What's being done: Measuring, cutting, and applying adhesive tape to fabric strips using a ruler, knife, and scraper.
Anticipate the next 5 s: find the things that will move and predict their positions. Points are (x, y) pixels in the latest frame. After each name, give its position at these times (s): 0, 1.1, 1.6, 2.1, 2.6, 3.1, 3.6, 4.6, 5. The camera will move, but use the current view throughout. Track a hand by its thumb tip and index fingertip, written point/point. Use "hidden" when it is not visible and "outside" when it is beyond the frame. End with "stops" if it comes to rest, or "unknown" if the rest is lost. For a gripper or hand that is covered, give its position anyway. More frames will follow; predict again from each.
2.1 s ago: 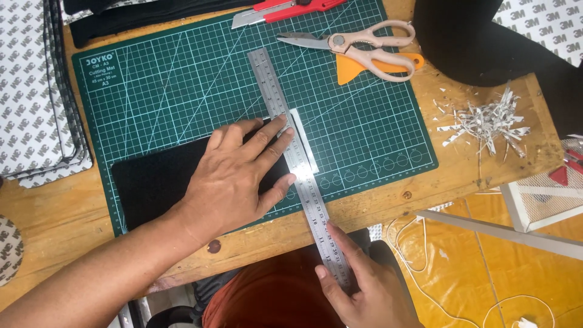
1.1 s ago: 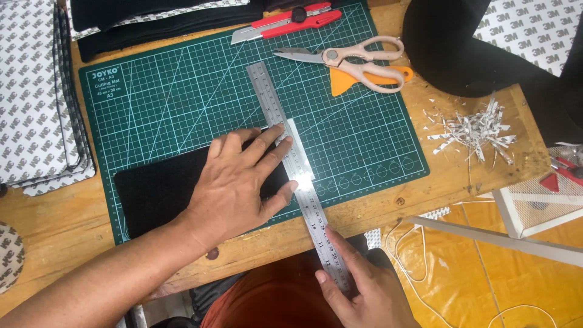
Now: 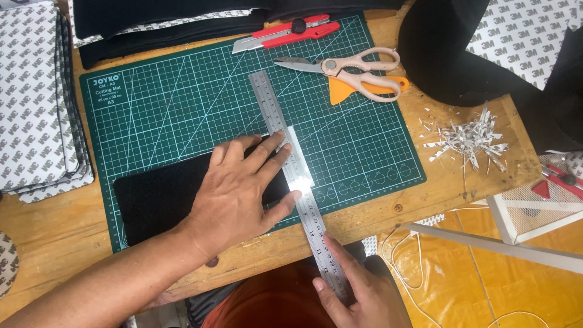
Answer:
red utility knife: (289, 32) (289, 32) (289, 32) (287, 32) (280, 3) (361, 162) (355, 237) (350, 244) (350, 244)
right hand: (317, 285)/(327, 235) (323, 285)/(330, 234) (345, 186)/(343, 156) (293, 41)/(284, 12) (294, 16)/outside (333, 194)/(352, 162) (330, 262)/(354, 219) (326, 271)/(352, 227) (328, 270)/(352, 227)

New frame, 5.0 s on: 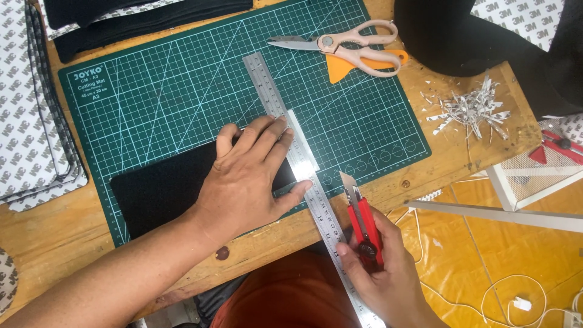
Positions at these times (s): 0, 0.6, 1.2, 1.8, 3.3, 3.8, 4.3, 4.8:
red utility knife: (362, 223) (320, 155) (307, 145) (304, 146) (326, 195) (340, 218) (312, 155) (306, 150)
right hand: (342, 250)/(362, 207) (321, 189)/(321, 139) (308, 172)/(310, 124) (305, 176)/(306, 127) (329, 242)/(332, 191) (345, 255)/(347, 199) (316, 181)/(313, 132) (309, 174)/(309, 128)

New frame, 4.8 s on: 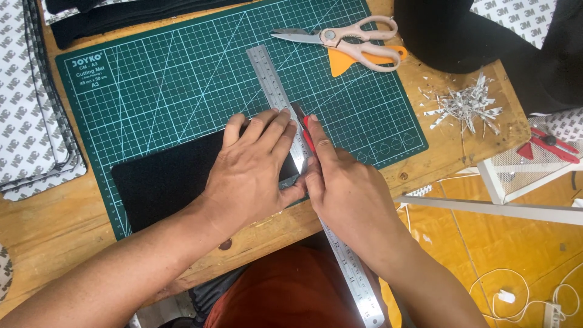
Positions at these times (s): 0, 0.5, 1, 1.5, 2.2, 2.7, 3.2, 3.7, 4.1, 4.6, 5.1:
steel ruler: (309, 179) (309, 179) (309, 179) (309, 179) (307, 177) (306, 182) (303, 185) (279, 186) stops
red utility knife: (310, 140) (305, 139) (305, 153) (321, 180) (382, 197) (346, 111) (353, 115) (294, 145) (314, 119) (282, 132) (282, 132)
thin white tape offcut: (307, 134) (307, 134) (307, 134) (307, 134) (307, 134) (324, 114) (321, 117) (296, 141) (283, 138) (274, 124) (242, 131)
left hand: (310, 178)/(292, 125) (309, 179)/(292, 124) (312, 178)/(291, 123) (314, 176)/(290, 122) (307, 178)/(287, 123) (303, 177)/(283, 125) (300, 159)/(287, 120) (289, 147)/(292, 147) (267, 125)/(273, 126) (250, 114)/(261, 119) (218, 99)/(230, 123)
right hand: (312, 165)/(312, 119) (310, 175)/(309, 125) (310, 191)/(313, 140) (328, 226)/(328, 173) (363, 216)/(383, 159) (327, 138)/(352, 82) (337, 143)/(370, 79) (314, 166)/(325, 104) (333, 120)/(339, 101) (301, 160)/(301, 134) (266, 118)/(261, 107)

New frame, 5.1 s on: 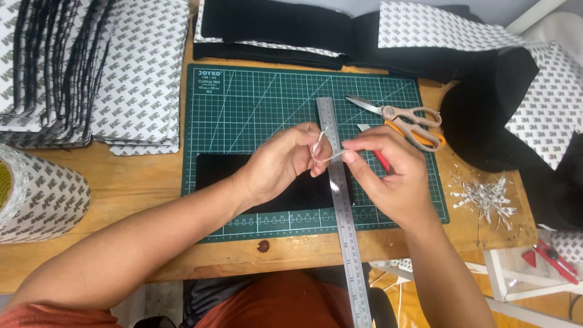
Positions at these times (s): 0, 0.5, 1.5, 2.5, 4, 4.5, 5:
thin white tape offcut: (321, 159) (320, 153) (319, 162) (344, 138) (339, 137) (340, 140) (341, 145)
left hand: (314, 131)/(316, 149) (319, 142)/(315, 155) (323, 152)/(317, 164) (337, 151)/(336, 134) (332, 146)/(339, 131) (335, 145)/(343, 134) (334, 146)/(340, 143)
right hand: (346, 154)/(346, 145) (340, 145)/(337, 136) (333, 149)/(329, 137) (367, 137)/(363, 134) (343, 146)/(347, 133) (342, 146)/(344, 134) (343, 147)/(345, 141)

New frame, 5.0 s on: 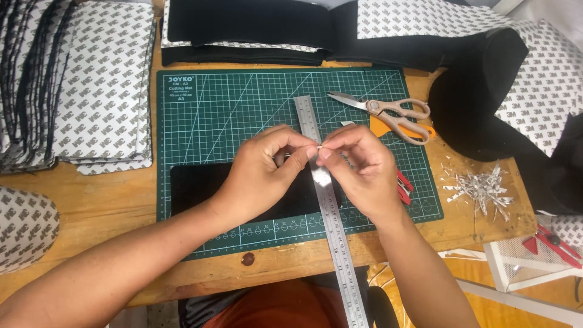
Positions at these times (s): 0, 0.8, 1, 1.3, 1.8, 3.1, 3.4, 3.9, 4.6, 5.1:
steel ruler: (330, 210) (330, 210) (330, 210) (330, 210) (330, 210) (332, 200) (320, 204) (314, 208) (296, 215) (292, 213)
black fabric strip: (251, 192) (251, 192) (251, 192) (251, 192) (252, 189) (263, 186) (262, 185) (264, 178) (259, 170) (259, 163)
thin white tape offcut: (320, 148) (480, 178) (491, 179) (490, 183) hidden hidden hidden hidden hidden hidden
left hand: (312, 149)/(318, 145) (327, 194)/(330, 189) (327, 200)/(323, 199) (306, 212)/(300, 194) (295, 229)/(291, 193) (267, 202)/(276, 176) (275, 192)/(270, 161) (279, 181)/(273, 138) (286, 176)/(278, 135) (280, 169)/(278, 134)
right hand: (322, 150)/(323, 143) (483, 184)/(488, 182) (494, 185)/(494, 181) (496, 184)/(506, 186) (508, 196)/(517, 188) (357, 293)/(366, 250) (339, 298)/(351, 255) (327, 297)/(338, 255) (308, 293)/(316, 250) (301, 293)/(307, 250)

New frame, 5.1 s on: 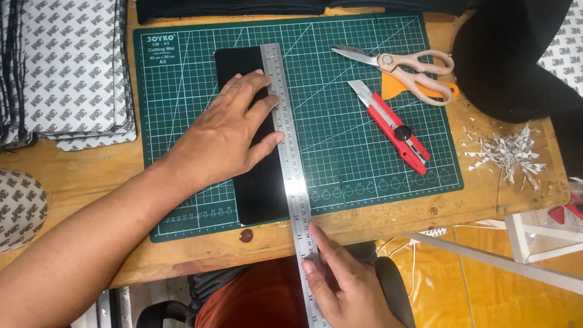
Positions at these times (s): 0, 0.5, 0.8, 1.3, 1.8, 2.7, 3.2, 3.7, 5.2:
left hand: (280, 139)/(277, 98) (282, 142)/(280, 99) (282, 141)/(280, 98) (283, 140)/(284, 98) (292, 159)/(286, 99) (293, 162)/(284, 99) (293, 161)/(284, 101) (293, 159)/(285, 101) (301, 194)/(288, 96)

